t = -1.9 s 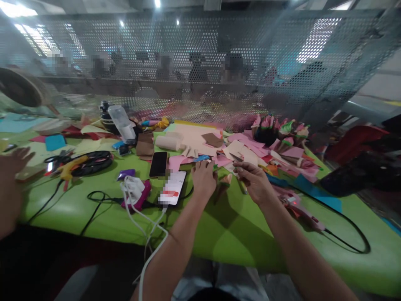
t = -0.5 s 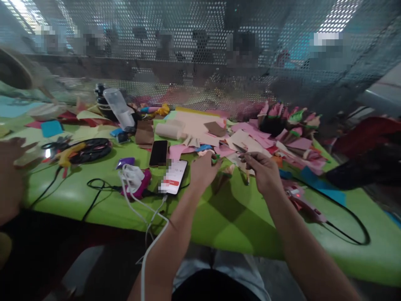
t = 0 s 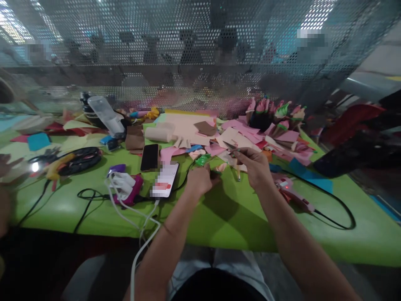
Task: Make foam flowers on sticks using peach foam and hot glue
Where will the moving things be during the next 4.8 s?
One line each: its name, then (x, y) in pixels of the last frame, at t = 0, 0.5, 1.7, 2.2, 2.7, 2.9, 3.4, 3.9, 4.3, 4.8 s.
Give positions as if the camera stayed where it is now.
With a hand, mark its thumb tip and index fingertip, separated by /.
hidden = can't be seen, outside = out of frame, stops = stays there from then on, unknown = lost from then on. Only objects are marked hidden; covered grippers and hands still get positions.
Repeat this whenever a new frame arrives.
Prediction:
peach foam flower with brown cone base: (217, 171) (208, 152) (212, 154) (217, 152) (221, 151) stops
left hand: (217, 180)/(209, 173) (212, 161)/(204, 155) (215, 162)/(211, 156) (219, 167)/(217, 160) unknown
right hand: (232, 153)/(234, 153) (235, 151)/(235, 151) (226, 159)/(226, 155) (226, 160)/(226, 161) (227, 159)/(227, 162) (227, 159)/(226, 162) (225, 161)/(222, 163) (224, 162)/(222, 161) stops

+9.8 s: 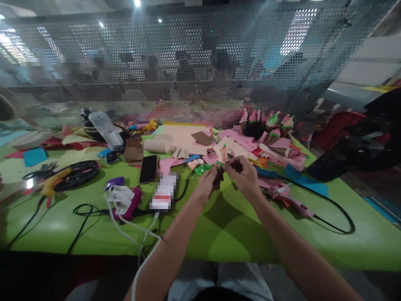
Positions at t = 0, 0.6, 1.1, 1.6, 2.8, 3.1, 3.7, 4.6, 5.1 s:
peach foam flower with brown cone base: (222, 162) (221, 162) (221, 162) (222, 162) (210, 160) stops
left hand: (220, 166)/(221, 174) (220, 166)/(219, 174) (219, 165)/(218, 175) (221, 166)/(221, 173) (211, 162)/(214, 166) (212, 163)/(213, 166) (213, 162)/(217, 165) stops
right hand: (223, 166)/(230, 166) (225, 165)/(230, 166) (224, 166)/(230, 165) (222, 167)/(230, 166) (214, 180)/(213, 177) (213, 181)/(211, 177) (225, 170)/(224, 168) (218, 177)/(214, 173) (215, 178)/(212, 173)

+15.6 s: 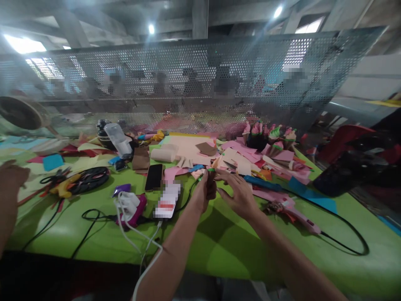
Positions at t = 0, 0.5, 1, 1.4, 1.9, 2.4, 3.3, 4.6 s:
left hand: (209, 169)/(212, 181) (208, 169)/(212, 180) (208, 168)/(211, 180) (207, 169)/(211, 180) (208, 169)/(211, 181) (206, 167)/(212, 182) (206, 167)/(215, 182) (218, 173)/(215, 180)

